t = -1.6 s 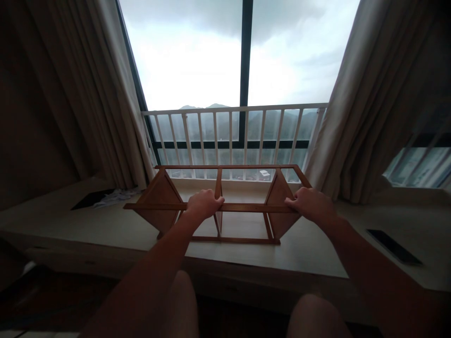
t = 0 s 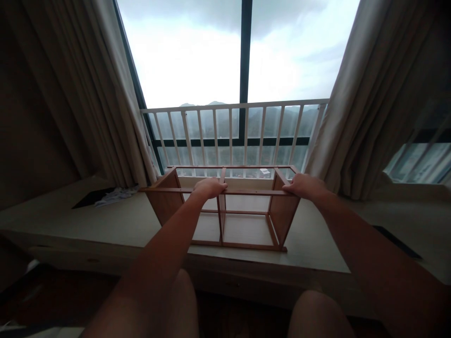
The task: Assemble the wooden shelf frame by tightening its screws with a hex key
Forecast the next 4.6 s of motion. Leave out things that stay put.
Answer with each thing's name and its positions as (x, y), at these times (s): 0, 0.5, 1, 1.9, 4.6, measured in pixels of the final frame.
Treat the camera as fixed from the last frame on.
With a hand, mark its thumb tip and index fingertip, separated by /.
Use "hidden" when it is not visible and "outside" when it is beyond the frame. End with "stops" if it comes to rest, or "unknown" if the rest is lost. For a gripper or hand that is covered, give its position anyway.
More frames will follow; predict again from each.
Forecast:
wooden shelf frame: (221, 207) (222, 206) (222, 206) (229, 210) (230, 204)
left hand: (226, 186)/(217, 186) (226, 184)/(218, 184) (226, 184)/(218, 185) (235, 182)/(226, 187) (233, 233)/(228, 217)

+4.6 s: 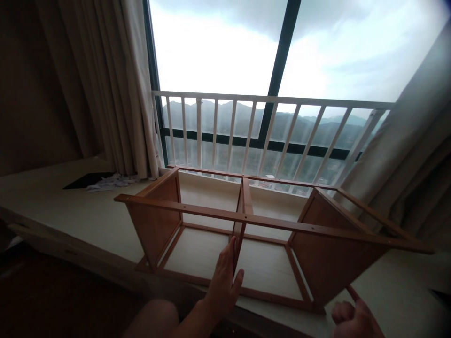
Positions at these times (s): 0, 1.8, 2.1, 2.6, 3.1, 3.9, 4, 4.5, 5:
small metal screw: hidden hidden hidden hidden hidden outside outside (235, 208) (245, 208)
left hand: (240, 272)/(237, 245) (182, 291)/(190, 293) outside outside outside outside outside (233, 217)/(239, 210) (249, 212)/(253, 209)

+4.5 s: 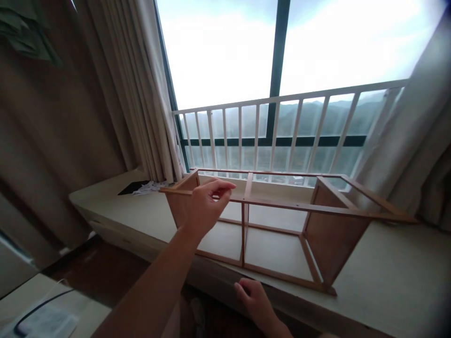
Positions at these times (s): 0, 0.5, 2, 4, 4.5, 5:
wooden shelf frame: (246, 216) (246, 216) (246, 216) (246, 216) (246, 216) (251, 206)
small metal screw: (233, 189) (245, 192) (247, 197) stops
metal hex key: hidden hidden hidden (276, 316) (283, 253) (248, 191)
left hand: (229, 192)/(234, 188) (245, 193)/(249, 191) (243, 202)/(250, 194) (267, 308)/(264, 319) (244, 233)/(243, 240) (243, 202)/(246, 195)
right hand: (235, 284)/(242, 300) (254, 290)/(261, 308) (266, 296)/(273, 315) (289, 328)/(283, 327) (300, 264)/(288, 253) (256, 187)/(255, 190)

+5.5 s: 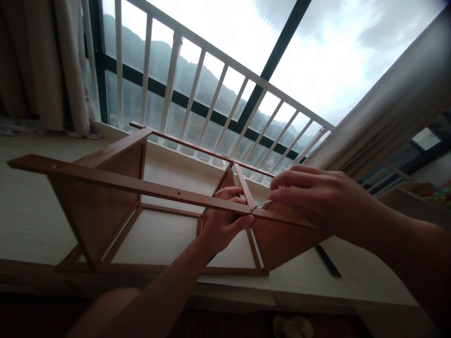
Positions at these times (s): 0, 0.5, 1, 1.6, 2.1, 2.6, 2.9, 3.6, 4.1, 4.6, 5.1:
right hand: (282, 202)/(272, 203) (280, 197)/(270, 203) (264, 197)/(270, 204) (273, 199)/(266, 204) (270, 196)/(263, 200) (273, 199)/(266, 204) (267, 195)/(263, 200) (268, 191)/(274, 197) (266, 198)/(265, 202) (267, 196)/(262, 201) (253, 195)/(272, 207)

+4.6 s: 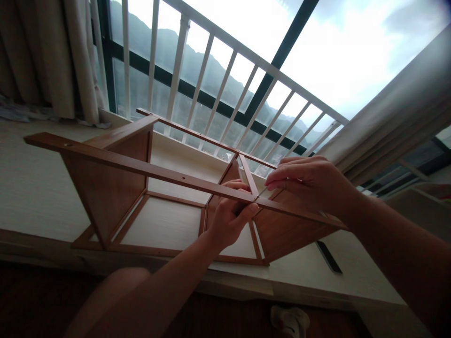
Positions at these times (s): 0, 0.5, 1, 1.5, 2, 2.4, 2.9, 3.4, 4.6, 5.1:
right hand: (272, 185)/(267, 190) (258, 184)/(277, 196) (267, 182)/(278, 191) (271, 190)/(272, 195) (267, 189)/(267, 196) (264, 182)/(272, 194) (279, 185)/(282, 193) (282, 185)/(281, 196) (273, 183)/(277, 192) (277, 180)/(279, 187)

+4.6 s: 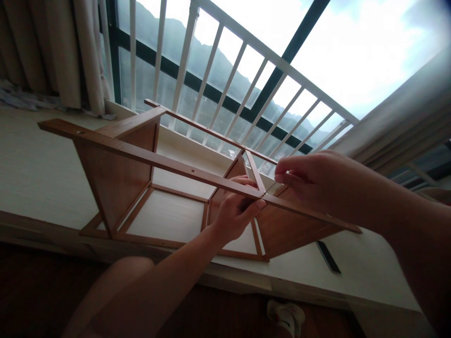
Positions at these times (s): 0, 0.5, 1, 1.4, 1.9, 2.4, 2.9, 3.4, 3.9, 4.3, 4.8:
right hand: (282, 179)/(286, 189) (287, 176)/(289, 184) (287, 181)/(282, 188) (283, 180)/(281, 189) (276, 180)/(283, 186) (283, 179)/(283, 186) (281, 181)/(276, 187) (274, 180)/(285, 192) (282, 180)/(290, 190) (286, 187)/(289, 195) (283, 190)/(278, 195)

